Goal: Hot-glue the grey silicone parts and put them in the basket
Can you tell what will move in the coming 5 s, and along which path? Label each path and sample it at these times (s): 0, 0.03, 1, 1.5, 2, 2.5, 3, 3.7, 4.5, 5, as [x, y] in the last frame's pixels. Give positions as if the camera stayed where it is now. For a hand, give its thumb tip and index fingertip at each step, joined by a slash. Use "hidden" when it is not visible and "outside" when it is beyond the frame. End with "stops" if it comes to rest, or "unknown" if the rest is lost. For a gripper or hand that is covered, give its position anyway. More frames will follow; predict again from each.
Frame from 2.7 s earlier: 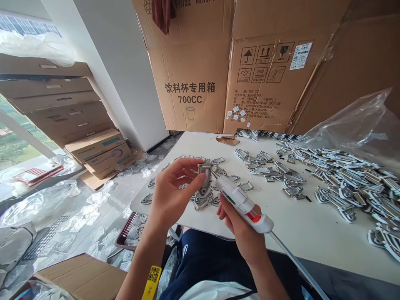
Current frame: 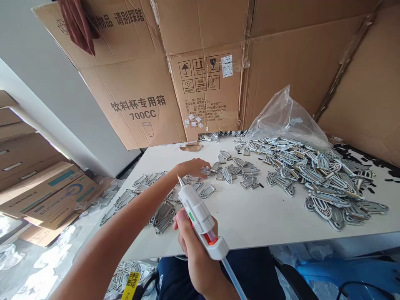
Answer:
white hot glue gun: [200, 217] [200, 217] [183, 222] [175, 225] [179, 225] [180, 228] [183, 228] [185, 231] [180, 231] [188, 228]
grey silicone part: [206, 172] [206, 172] [159, 194] [138, 197] [143, 203] [144, 206] [143, 205] [141, 207] [143, 201] [136, 198]
left hand: [206, 178]/[210, 170] [205, 178]/[210, 171] [160, 193]/[160, 187] [145, 202]/[142, 199] [148, 208]/[147, 204] [148, 212]/[148, 207] [147, 213]/[146, 208] [145, 215]/[144, 211] [140, 209]/[143, 203] [139, 203]/[139, 197]

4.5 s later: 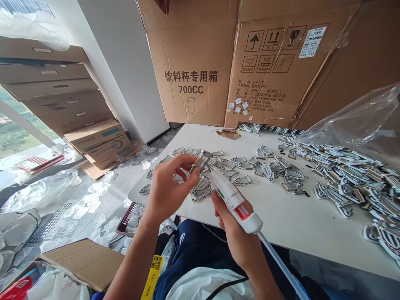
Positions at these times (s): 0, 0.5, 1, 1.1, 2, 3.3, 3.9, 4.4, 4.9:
white hot glue gun: [233, 199] [242, 199] [236, 200] [233, 201] [232, 201] [258, 203] [251, 203] [235, 205] [244, 203]
grey silicone part: [201, 163] [196, 159] [193, 161] [199, 158] [203, 164] [200, 164] [207, 161] hidden hidden
left hand: [198, 169]/[201, 165] [201, 163]/[195, 159] [201, 162]/[194, 158] [201, 163]/[194, 155] [206, 170]/[201, 159] [202, 167]/[198, 156] [211, 162]/[206, 154] [233, 147]/[230, 145] [240, 159]/[239, 154]
right hand: [213, 192]/[214, 204] [219, 190]/[221, 206] [214, 193]/[214, 206] [212, 194]/[213, 209] [214, 191]/[223, 218] [229, 189]/[225, 202] [228, 188]/[224, 202] [216, 193]/[214, 209] [227, 192]/[219, 204]

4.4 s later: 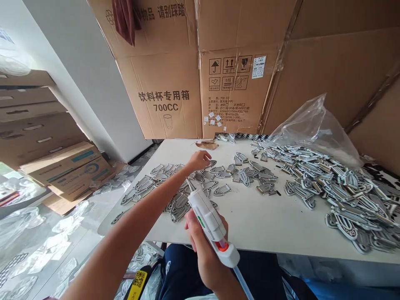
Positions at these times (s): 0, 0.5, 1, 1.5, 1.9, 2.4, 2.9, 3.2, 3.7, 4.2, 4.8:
white hot glue gun: [209, 223] [217, 219] [215, 216] [212, 213] [199, 221] [202, 224] [205, 223] [215, 224] [231, 218] [231, 216] [233, 209]
grey silicone part: hidden hidden [217, 156] [175, 183] [167, 189] [168, 193] [169, 194] [176, 194] [193, 203] [199, 200] [203, 197]
left hand: [213, 159]/[211, 157] [221, 170]/[219, 164] [217, 161]/[215, 159] [180, 182]/[180, 180] [172, 190]/[172, 187] [174, 193]/[173, 190] [177, 193]/[176, 191] [180, 193]/[179, 188] [197, 206]/[194, 206] [195, 205]/[194, 202] [199, 203]/[198, 200]
right hand: [189, 214]/[190, 231] [198, 211]/[194, 225] unknown

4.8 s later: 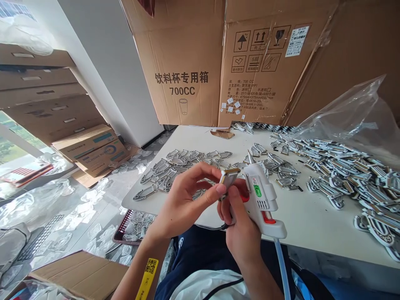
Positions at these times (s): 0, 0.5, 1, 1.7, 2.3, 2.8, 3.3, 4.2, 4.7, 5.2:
white hot glue gun: [262, 195] [263, 195] [266, 195] [263, 190] [266, 192] [273, 192] [274, 191] [276, 189] [259, 196] [278, 192]
grey silicone part: [229, 180] [233, 180] [233, 178] [225, 182] [231, 180] [236, 180] [224, 178] [200, 167] hidden hidden
left hand: [228, 184]/[224, 182] [227, 186]/[225, 182] [226, 184]/[221, 182] [204, 177]/[197, 183] [210, 203]/[214, 206] [195, 223]/[198, 224] [231, 195]/[219, 195] [205, 164]/[198, 172] [272, 166]/[259, 168] [277, 157]/[276, 150]
right hand: [232, 183]/[228, 185] [232, 183]/[229, 187] [233, 184]/[231, 186] [229, 183]/[232, 183] [234, 180]/[237, 188] [241, 179]/[241, 188] unknown

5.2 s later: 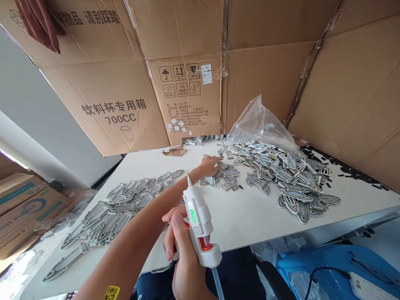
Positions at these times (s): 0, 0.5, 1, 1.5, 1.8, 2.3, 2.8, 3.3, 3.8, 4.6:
white hot glue gun: [199, 218] [202, 215] [186, 219] [172, 229] [159, 247] [155, 252] [162, 251] [161, 249] [162, 244] [172, 243]
grey silicone part: hidden [211, 161] [133, 202] [121, 216] [114, 214] [108, 219] [110, 221] [107, 220] [110, 214] [99, 217]
left hand: [224, 168]/[223, 161] [212, 164]/[209, 164] [139, 199]/[145, 208] [120, 217]/[120, 217] [112, 217]/[112, 206] [110, 224]/[106, 215] [115, 227]/[108, 218] [111, 229]/[102, 219] [106, 224]/[108, 220] [96, 219]/[91, 210]
right hand: [178, 214]/[167, 225] [184, 208]/[173, 222] [166, 218]/[159, 234] [146, 231]/[149, 245] [127, 251]/[133, 265] [126, 250]/[133, 270] [137, 246]/[148, 281] [133, 249]/[140, 273] [134, 246]/[144, 267] [137, 252]/[144, 265]

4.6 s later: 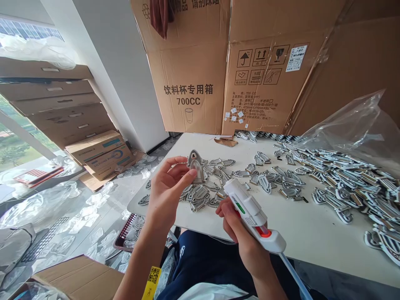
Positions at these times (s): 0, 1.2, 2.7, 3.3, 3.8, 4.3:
white hot glue gun: [251, 211] [264, 208] [257, 202] [236, 208] [239, 210] [239, 210]
grey silicone part: [196, 167] [222, 201] [219, 200] [206, 183] stops
left hand: [198, 168]/[188, 161] [223, 193]/[221, 198] [221, 198]/[220, 192] [206, 181]/[204, 176] [206, 182]/[206, 176] [207, 183]/[207, 177]
right hand: [222, 205]/[219, 217] [234, 195]/[232, 197] [231, 193]/[229, 199] [214, 203]/[212, 216] [215, 201]/[217, 218] [216, 202]/[219, 222]

